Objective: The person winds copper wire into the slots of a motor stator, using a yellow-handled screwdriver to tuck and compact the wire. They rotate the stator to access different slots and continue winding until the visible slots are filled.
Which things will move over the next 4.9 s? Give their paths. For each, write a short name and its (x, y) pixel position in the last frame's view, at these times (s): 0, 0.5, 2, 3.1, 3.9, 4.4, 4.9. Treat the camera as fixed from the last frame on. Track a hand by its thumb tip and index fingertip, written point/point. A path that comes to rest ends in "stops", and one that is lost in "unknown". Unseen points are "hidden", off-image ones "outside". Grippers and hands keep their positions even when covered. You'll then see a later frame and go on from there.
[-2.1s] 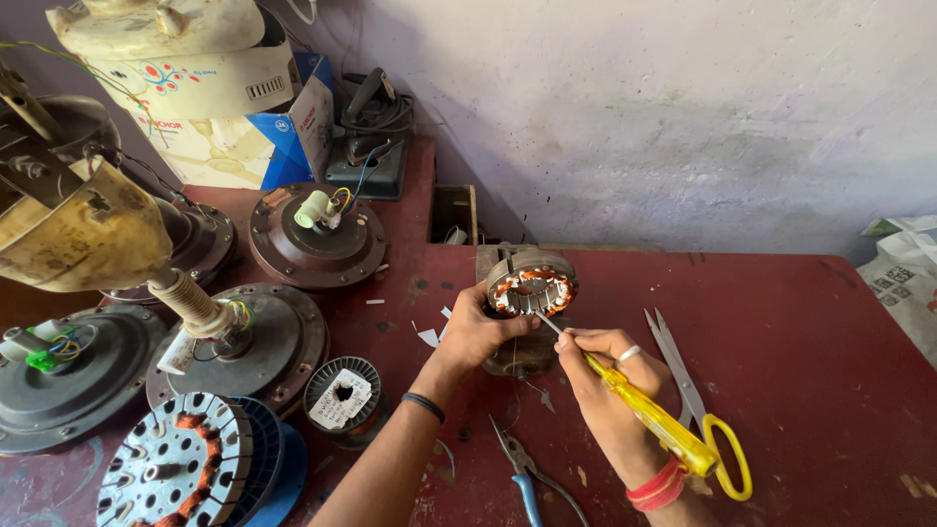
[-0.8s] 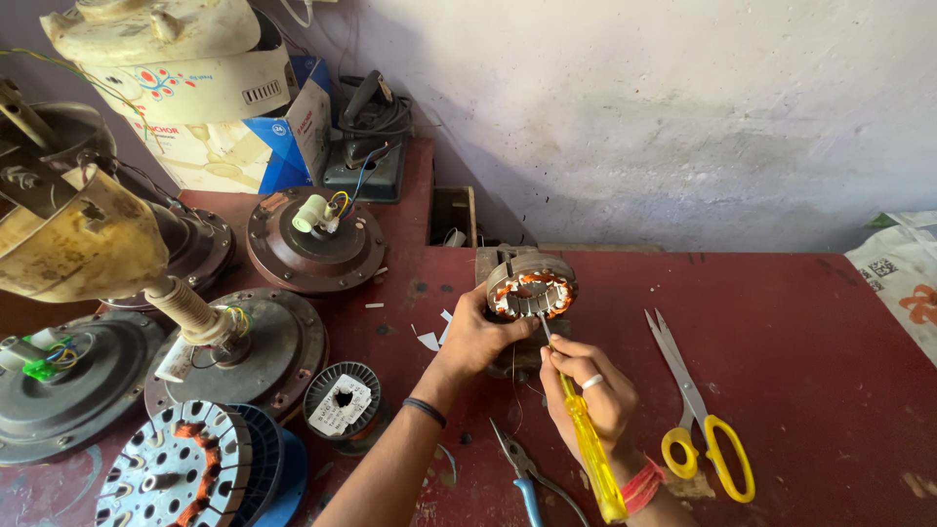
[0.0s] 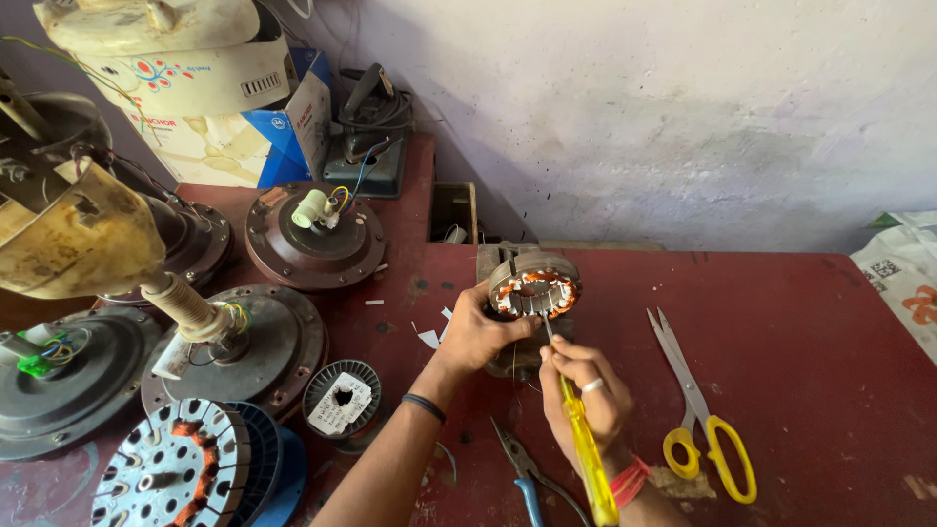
yellow-handled screwdriver: (577, 416) (568, 441) (662, 386) (657, 407) (642, 425) (643, 415) (612, 361)
left hand: (538, 324)/(535, 292) (539, 327)/(537, 299) (530, 321)/(531, 298) (531, 324)/(535, 295) (530, 333)/(527, 285) (534, 321)/(529, 291) (532, 413)/(500, 361)
right hand: (544, 350)/(554, 359) (544, 346)/(555, 357) (590, 317)/(605, 333) (592, 332)/(601, 345) (616, 422)/(625, 415) (609, 426)/(623, 430) (545, 384)/(535, 361)

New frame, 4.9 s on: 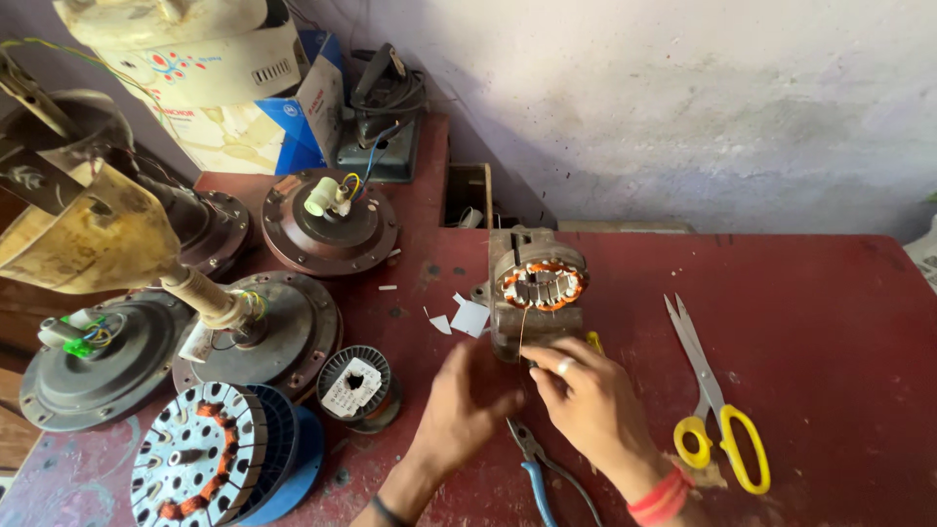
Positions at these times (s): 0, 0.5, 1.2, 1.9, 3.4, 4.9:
black spool of copper wire with white label: (357, 389) (361, 393) (408, 357) (339, 313) (355, 277) (409, 391)
left hand: (522, 398)/(494, 348) (372, 405)/(380, 336) (331, 323)/(379, 305) (286, 276)/(330, 252) (326, 252)/(334, 226) (408, 388)/(414, 328)
right hand: (535, 371)/(525, 349) (424, 423)/(428, 381) (456, 407)/(455, 406) (543, 418)/(544, 415) (548, 390)/(541, 398) (456, 434)/(429, 362)

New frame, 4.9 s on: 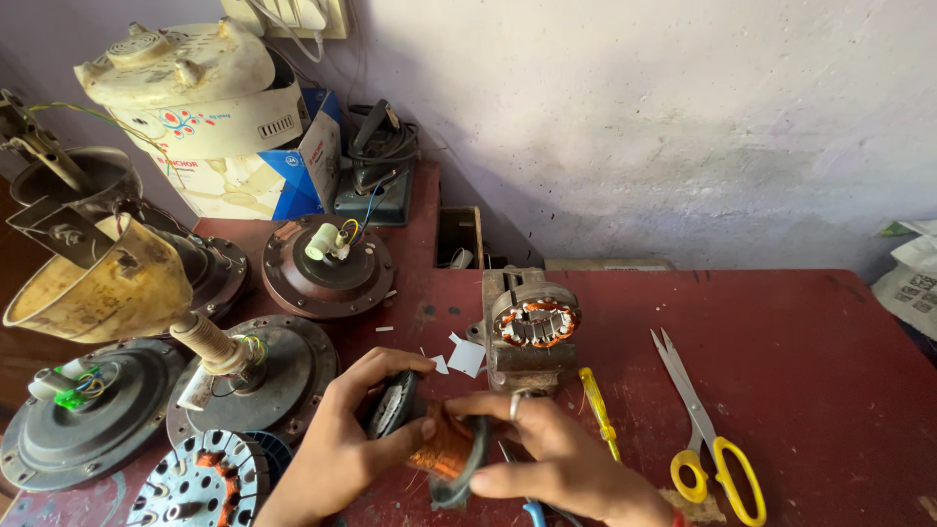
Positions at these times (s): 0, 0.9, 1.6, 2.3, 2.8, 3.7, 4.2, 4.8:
black spool of copper wire with white label: (432, 442) (358, 441) stops
left hand: (431, 439)/(433, 377) (456, 422)/(432, 371) (554, 432)/(547, 394) (571, 424)/(566, 411) (596, 491)/(588, 464) (508, 341)/(531, 360) (521, 340)/(533, 371) (523, 337)/(540, 367)
right hand: (481, 485)/(447, 410) (560, 384)/(573, 368) (535, 374)/(543, 361) (569, 393)/(595, 347) (560, 429)/(583, 419) (551, 373)/(540, 358) (553, 353)/(560, 340) (578, 351)/(604, 317)

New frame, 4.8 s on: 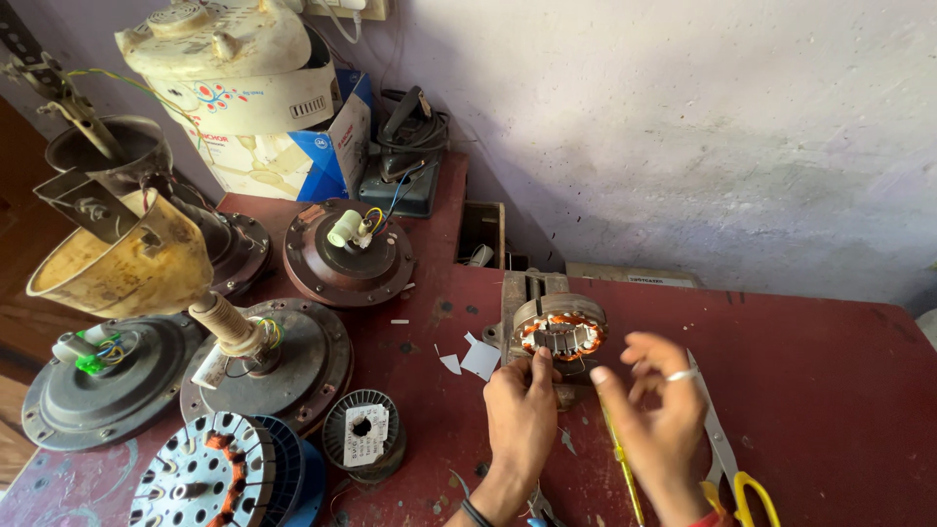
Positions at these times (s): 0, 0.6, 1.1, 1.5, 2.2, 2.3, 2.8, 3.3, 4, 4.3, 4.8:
left hand: (542, 348)/(557, 380) (539, 345)/(553, 375) (539, 354)/(553, 376) (547, 358)/(553, 383) (556, 361)/(558, 376) (550, 364)/(552, 382) (545, 386)/(535, 377) (564, 390)/(557, 381) (562, 388)/(550, 382) (554, 385)/(544, 382) (558, 390)/(537, 384)
right hand: (600, 370)/(631, 336) (595, 351)/(549, 319) (582, 371)/(559, 342) (567, 367)/(556, 340) (579, 368)/(562, 330) (578, 371)/(561, 332) (567, 374)/(556, 326) (583, 365)/(558, 328) (591, 361)/(560, 328) (580, 364)/(560, 327) (570, 370)/(558, 332)

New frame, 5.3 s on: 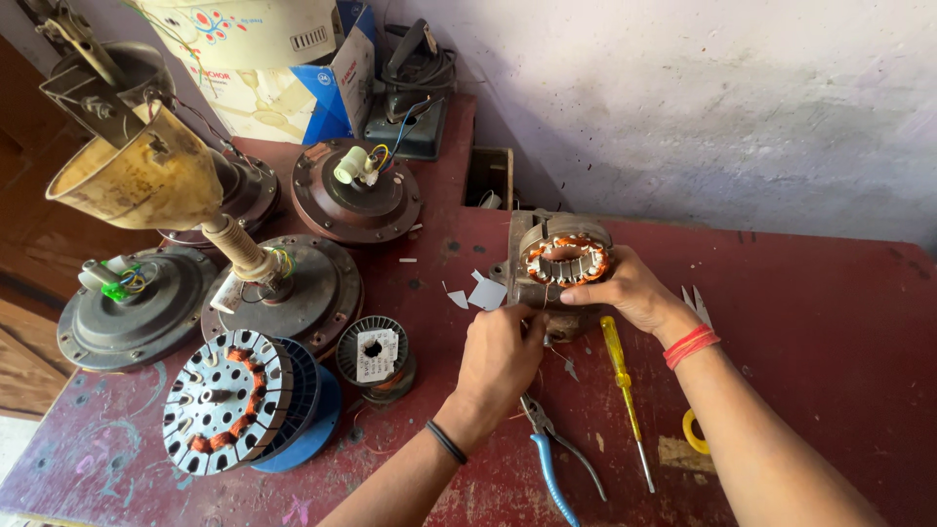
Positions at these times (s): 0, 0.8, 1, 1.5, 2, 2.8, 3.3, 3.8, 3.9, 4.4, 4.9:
ring-shaped motor stator with copper windings: (565, 253) (566, 255) (566, 255) (566, 253) (567, 255) (568, 261) (559, 217) (551, 215) (548, 217) (555, 216) (560, 217)
left hand: (546, 314)/(538, 321) (524, 359)/(519, 373) (521, 366)/(515, 382) (524, 381)/(515, 396) (525, 379)/(511, 371) (559, 273)/(545, 241) (553, 226)/(540, 216) (539, 233)/(537, 212) (534, 237)/(533, 214) (539, 248)/(535, 220) (542, 271)/(517, 266)
right hand: (568, 299)/(554, 262) (564, 303)/(550, 260) (564, 299)/(551, 252) (564, 293)/(551, 254) (564, 291)/(556, 259) (569, 294)/(567, 266) (558, 252)/(560, 229) (546, 247)/(550, 225) (544, 252)/(547, 226) (553, 256)/(551, 226) (559, 256)/(552, 237)

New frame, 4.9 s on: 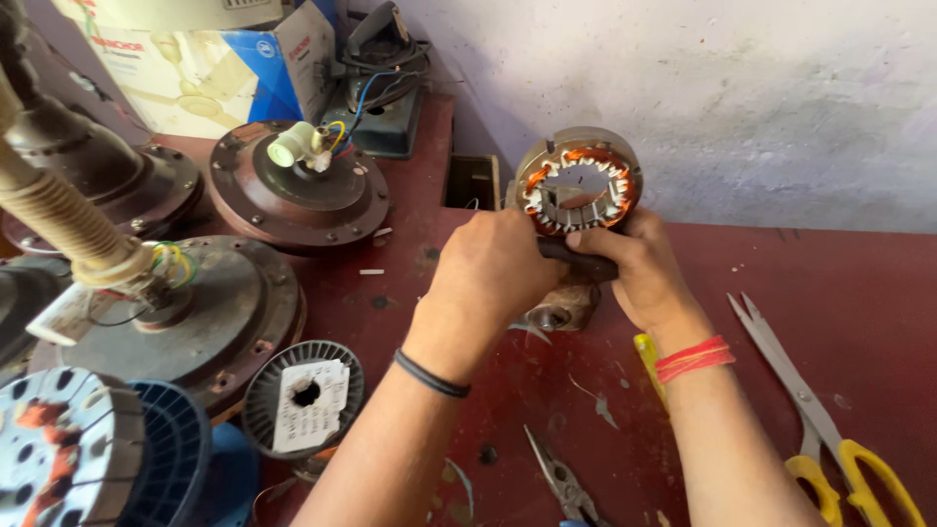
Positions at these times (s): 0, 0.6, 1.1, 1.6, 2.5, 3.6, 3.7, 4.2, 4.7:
left hand: (562, 260)/(522, 258) (594, 274)/(565, 290) (547, 324)/(531, 335) (572, 292)/(542, 306) (558, 292)/(555, 319) (555, 221)/(557, 267) (555, 238)/(553, 281) (545, 236)/(539, 291) (550, 248)/(545, 295)
right hand: (583, 240)/(569, 216) (570, 241)/(563, 223) (565, 249)/(563, 200) (640, 223)/(660, 161) (569, 247)/(564, 245) (579, 237)/(569, 203) (579, 242)/(569, 205) (569, 247)/(559, 210) (572, 247)/(559, 211)

